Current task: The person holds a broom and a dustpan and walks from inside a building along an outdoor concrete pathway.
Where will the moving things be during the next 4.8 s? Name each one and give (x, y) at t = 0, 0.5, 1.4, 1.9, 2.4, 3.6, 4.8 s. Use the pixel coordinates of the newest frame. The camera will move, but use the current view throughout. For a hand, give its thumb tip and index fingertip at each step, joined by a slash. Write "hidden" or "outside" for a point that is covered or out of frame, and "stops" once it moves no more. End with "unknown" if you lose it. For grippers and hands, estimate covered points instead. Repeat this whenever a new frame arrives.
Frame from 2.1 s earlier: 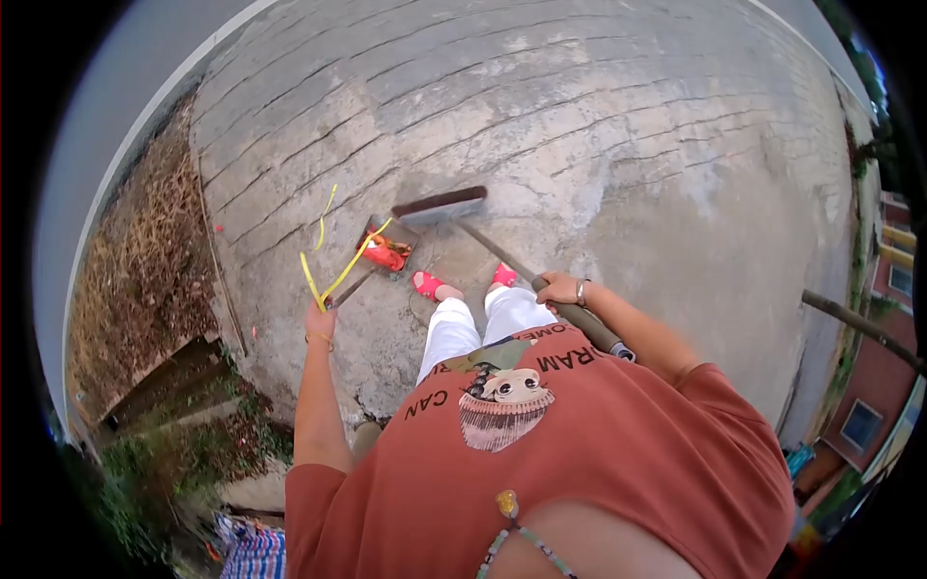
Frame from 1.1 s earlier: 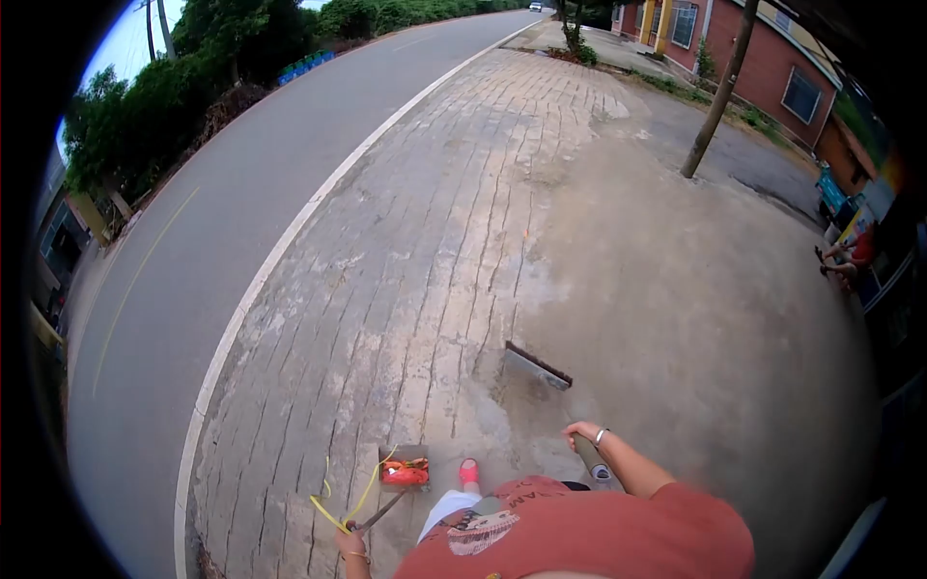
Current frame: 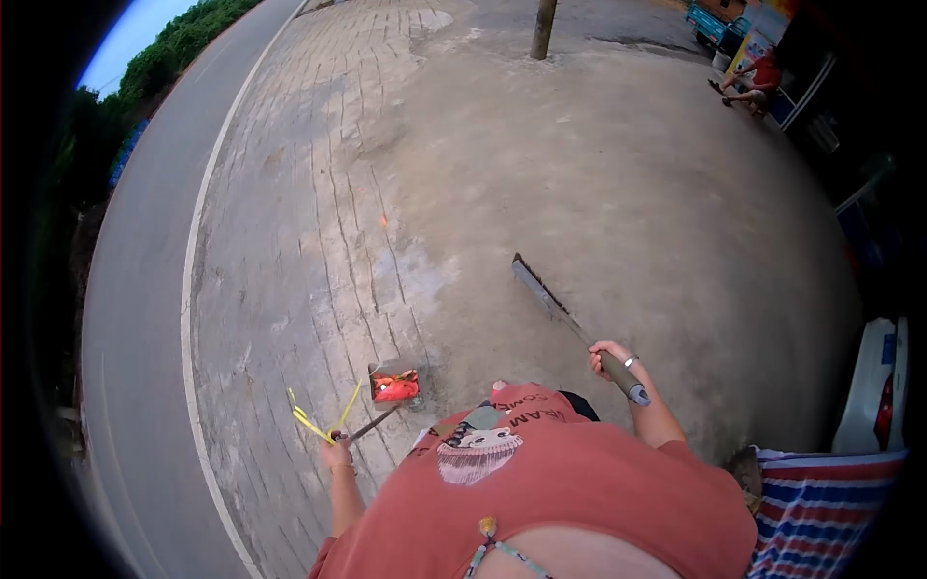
long-handled broom: (574, 327) (480, 225) (437, 117) (421, 98) (422, 129) (407, 91) (396, 68)
long-handled dustpan with red litter: (394, 385) (361, 264) (358, 191) (366, 163) (363, 161) (355, 145) (349, 110)
yellow plastic strap: (329, 437) (307, 304) (322, 220) (340, 187) (346, 172) (332, 164) (332, 125)
left hand: (344, 436)/(337, 429) (322, 306)/(317, 302) (334, 220)/(330, 220) (349, 186)/(344, 187) (353, 173)/(349, 175) (339, 162)/(337, 163) (338, 123)/(336, 125)
right hand: (591, 348)/(598, 352) (507, 241)/(512, 244) (454, 123)/(457, 123) (437, 99)/(441, 99) (443, 128)/(443, 132) (423, 86)/(426, 87) (418, 52)/(419, 60)

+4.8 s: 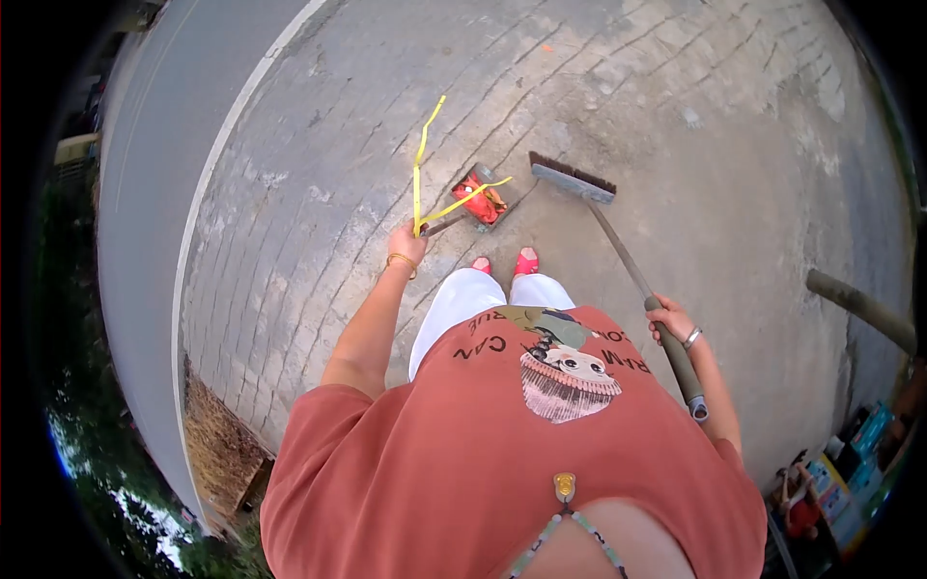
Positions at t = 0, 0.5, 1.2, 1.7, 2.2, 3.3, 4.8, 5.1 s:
long-handled broom: (618, 249) (612, 141) (597, 153) (612, 89) (607, 100) (610, 84) (770, 68) (784, 61)
long-handled dustpan with red litter: (481, 200) (437, 136) (507, 143) (542, 74) (530, 69) (534, 57) outside outside
yellow plastic strap: (417, 221) (362, 190) (458, 153) (497, 75) (491, 73) (495, 75) outside outside
left hand: (424, 233)/(425, 223) (376, 198)/(373, 190) (468, 157)/(465, 151) (504, 81)/(501, 77) (495, 76)/(494, 71) (500, 79)/(499, 76) outside outside
right hand: (651, 316)/(651, 294) (645, 205)/(642, 198) (602, 180)/(607, 174) (618, 117)/(620, 115) (633, 132)/(632, 131) (627, 123)/(630, 115) (769, 95)/(767, 96) (783, 82)/(782, 85)

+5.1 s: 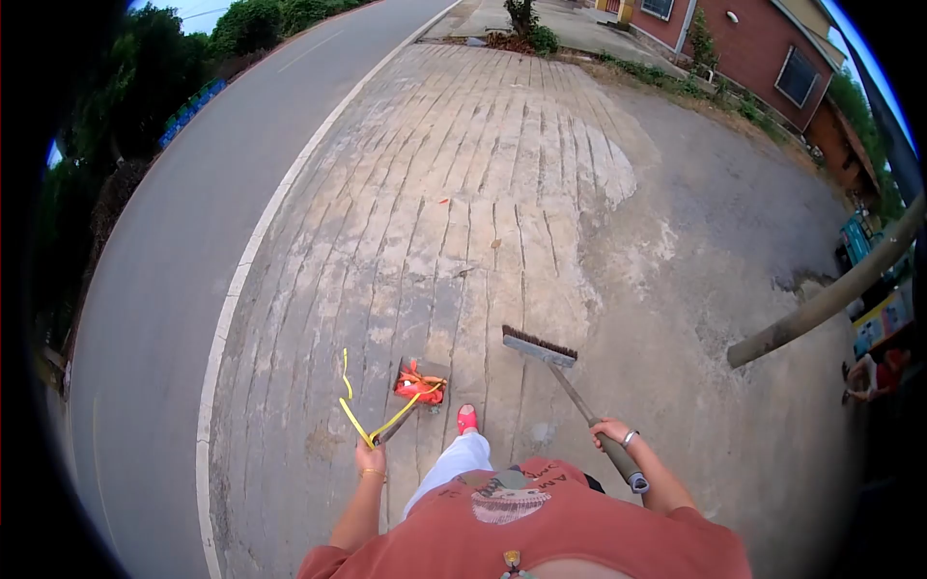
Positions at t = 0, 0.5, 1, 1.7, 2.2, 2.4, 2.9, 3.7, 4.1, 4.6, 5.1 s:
long-handled broom: (572, 394) (571, 278) (583, 199) (568, 173) (562, 145) (555, 133) (523, 109) (529, 93) (538, 86) (555, 68) (547, 59)
long-handled dustpan with red litter: (422, 384) (455, 267) (503, 202) (512, 163) (500, 153) (494, 147) (482, 126) (474, 115) (474, 111) (496, 78) (506, 64)
yellow plastic strap: (368, 440) (410, 289) (464, 213) (491, 163) (476, 159) (468, 156) (460, 133) (455, 123) (448, 116) (473, 79) (488, 63)
dry brown leaf: (495, 245) (495, 245) (495, 245) (524, 151) hidden hidden hidden hidden hidden hidden hidden
left hand: (381, 441)/(375, 436) (418, 295)/(413, 288) (472, 217)/(468, 214) (495, 165)/(491, 165) (482, 160)/(478, 160) (475, 157)/(470, 158) (467, 133)/(462, 134) (463, 123)/(457, 125) (456, 116)/(452, 117) (478, 80)/(474, 81) (493, 63)/(490, 64)
right hand: (591, 431)/(594, 432) (591, 307)/(593, 310) (595, 214)/(597, 217) (580, 184)/(581, 187) (586, 149)/(584, 155) (579, 138)/(577, 143) (541, 114)/(539, 118) (553, 91)/(550, 96) (552, 86)/(552, 90) (565, 71)/(565, 73) (551, 62)/(552, 64)

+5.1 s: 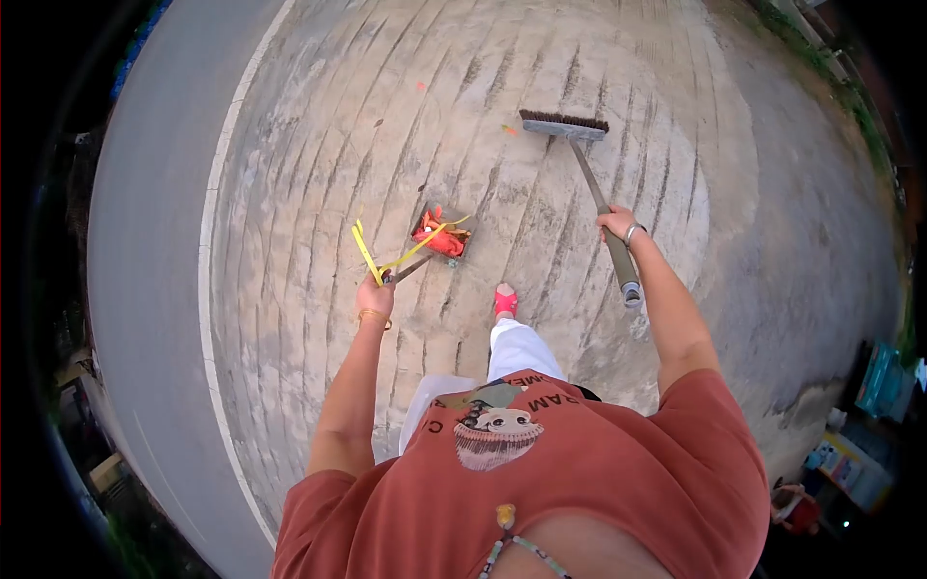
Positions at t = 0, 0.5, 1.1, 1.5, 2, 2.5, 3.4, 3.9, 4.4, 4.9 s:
long-handled broom: (594, 188) (565, 224) (544, 214) (551, 241) (536, 252) (547, 232) (531, 228) (463, 213) (446, 200) (433, 208)
long-handled dustpan with red litter: (442, 234) (429, 211) (421, 208) (414, 210) (418, 211) (418, 213) (407, 226) (358, 215) (344, 211) (336, 207)
yellow plastic strap: (378, 276) (396, 223) (397, 212) (391, 222) (397, 226) (395, 233) (362, 269) (333, 234) (329, 239) (323, 242)
small orange scrap: (511, 133) (511, 133) (485, 148) (461, 162) (415, 191) (414, 194) hidden hidden hidden hidden
left hand: (391, 280)/(386, 274) (402, 232)/(398, 222) (399, 222)/(396, 212) (395, 232)/(392, 217) (399, 236)/(396, 222) (397, 244)/(395, 233) (373, 275)/(369, 267) (339, 242)/(336, 237) (331, 246)/(330, 239) (324, 250)/(323, 243)
right hand: (597, 224)/(599, 221) (627, 273)/(619, 250) (572, 259)/(571, 254) (595, 290)/(592, 280) (576, 307)/(576, 290) (582, 287)/(580, 268) (578, 278)/(574, 257) (502, 261)/(501, 242) (487, 254)/(491, 236) (485, 256)/(491, 235)

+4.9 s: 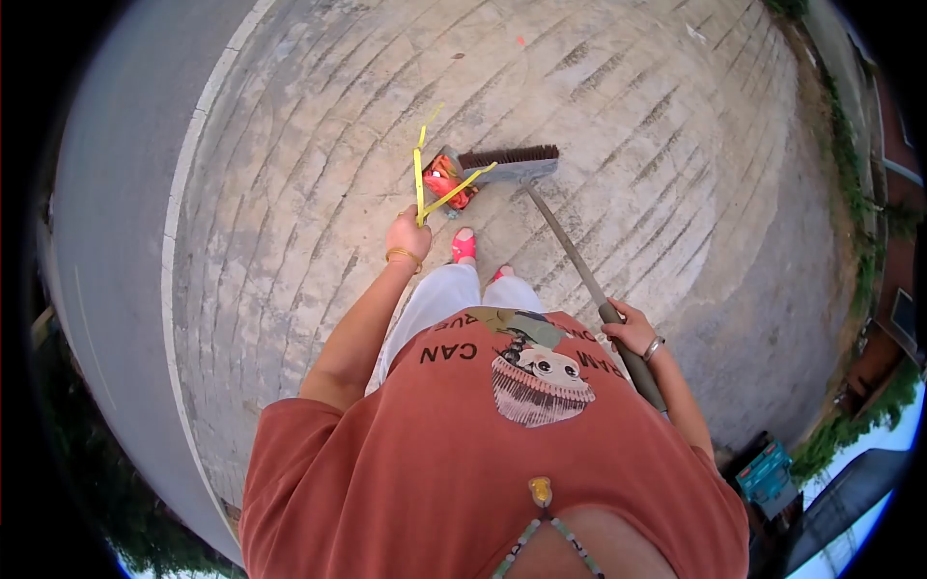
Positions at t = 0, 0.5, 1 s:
long-handled broom: (565, 243) (551, 238) (595, 226)
long-handled dustpan with red litter: (450, 179) (436, 180) (447, 156)
yellow plastic strap: (420, 214) (417, 211) (394, 197)
left hand: (421, 225)/(419, 213) (413, 224)/(416, 209) (397, 212)/(396, 198)
right hand: (605, 327)/(607, 300) (587, 312)/(585, 291) (629, 306)/(628, 283)

